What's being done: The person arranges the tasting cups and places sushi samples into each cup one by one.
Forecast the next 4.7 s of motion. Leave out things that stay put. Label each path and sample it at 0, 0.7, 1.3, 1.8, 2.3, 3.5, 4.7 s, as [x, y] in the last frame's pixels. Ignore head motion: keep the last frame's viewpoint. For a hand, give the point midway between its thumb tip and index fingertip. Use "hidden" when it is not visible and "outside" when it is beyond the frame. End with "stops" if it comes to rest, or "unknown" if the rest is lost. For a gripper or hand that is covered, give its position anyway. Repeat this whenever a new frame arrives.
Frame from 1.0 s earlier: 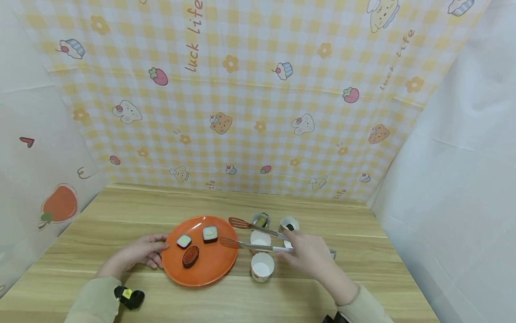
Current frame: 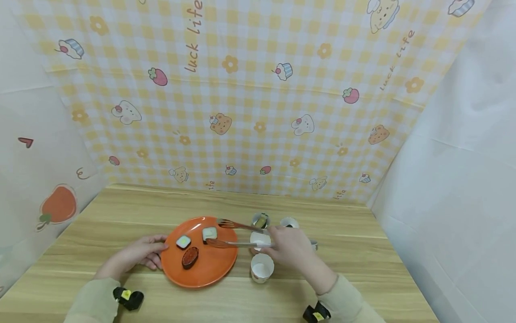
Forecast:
right hand: [262, 246] [255, 245] stops

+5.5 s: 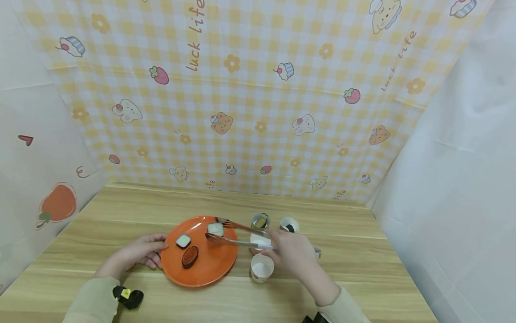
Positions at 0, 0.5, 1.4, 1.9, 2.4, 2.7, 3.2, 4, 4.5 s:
metal tongs with wire tips: [260, 239] [268, 239] [287, 243] [295, 244] [304, 247] [308, 250] [311, 254] stops
larger white square sushi: [215, 231] [222, 230] [238, 226] [246, 227] [254, 229] [258, 232] [260, 236] [261, 238] [259, 243]
right hand: [261, 246] [270, 246] [287, 249] [295, 251] [303, 255] [308, 258] [312, 262] stops

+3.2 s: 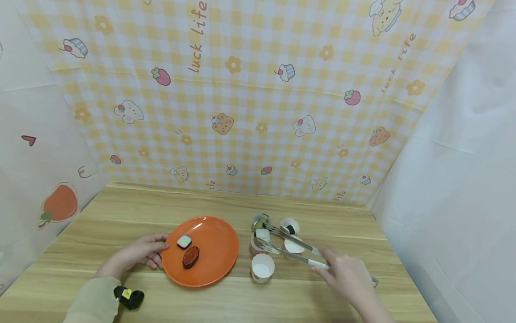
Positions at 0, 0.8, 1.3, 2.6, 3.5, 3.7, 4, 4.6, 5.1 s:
metal tongs with wire tips: [311, 254] [310, 255] [308, 255] [306, 254] [287, 252] [281, 252] [273, 252] [262, 255] [254, 257]
right hand: [313, 262] [311, 262] [311, 263] [307, 260] [289, 259] [282, 260] [275, 261] [264, 263] [257, 265]

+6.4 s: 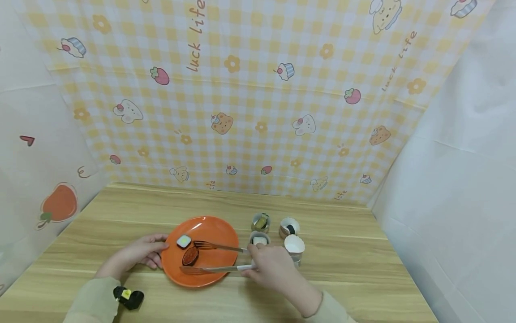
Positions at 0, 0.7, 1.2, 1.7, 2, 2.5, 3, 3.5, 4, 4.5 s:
metal tongs with wire tips: [241, 258] [239, 259] [239, 260] [238, 260] [239, 260] [239, 259] [241, 257] [245, 255] [253, 253] [262, 252]
oval red roe sushi: [190, 257] [190, 257] [190, 257] [190, 257] [190, 257] [190, 255] [191, 251] [194, 248] [202, 244] [211, 242]
right hand: [243, 266] [241, 267] [240, 267] [240, 269] [239, 267] [239, 265] [241, 262] [246, 263] [255, 261] [263, 259]

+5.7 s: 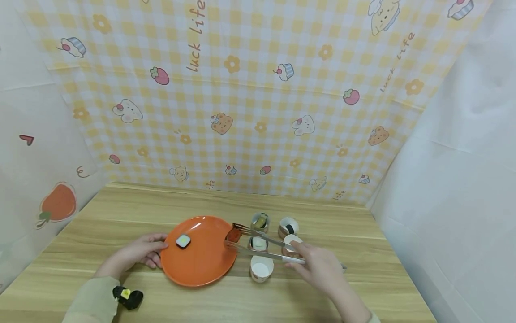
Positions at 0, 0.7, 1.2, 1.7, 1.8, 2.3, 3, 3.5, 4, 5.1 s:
metal tongs with wire tips: [285, 251] [300, 252] [310, 252] [320, 253] [322, 254] [333, 255] [343, 261] stops
oval red roe sushi: [233, 236] [249, 234] [259, 233] [270, 231] [272, 231] [283, 231] [293, 235] [296, 237] [295, 237] [296, 245]
right hand: [283, 259] [299, 258] [310, 260] [320, 260] [322, 261] [332, 263] [343, 268] stops

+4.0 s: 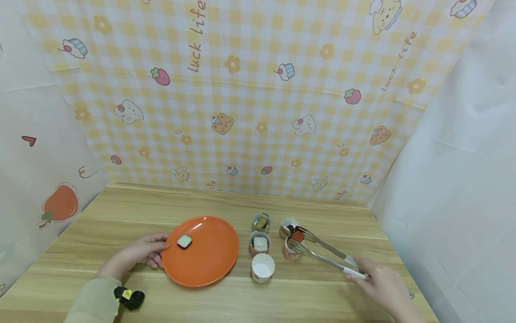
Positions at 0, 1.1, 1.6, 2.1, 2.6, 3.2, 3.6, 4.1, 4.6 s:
metal tongs with wire tips: [347, 264] [344, 264] [341, 261] [335, 258] [328, 254] [316, 249] [307, 244] [295, 242] [286, 240]
right hand: [348, 271] [345, 270] [342, 267] [335, 263] [327, 260] [315, 256] [307, 250] [297, 246] [287, 244]

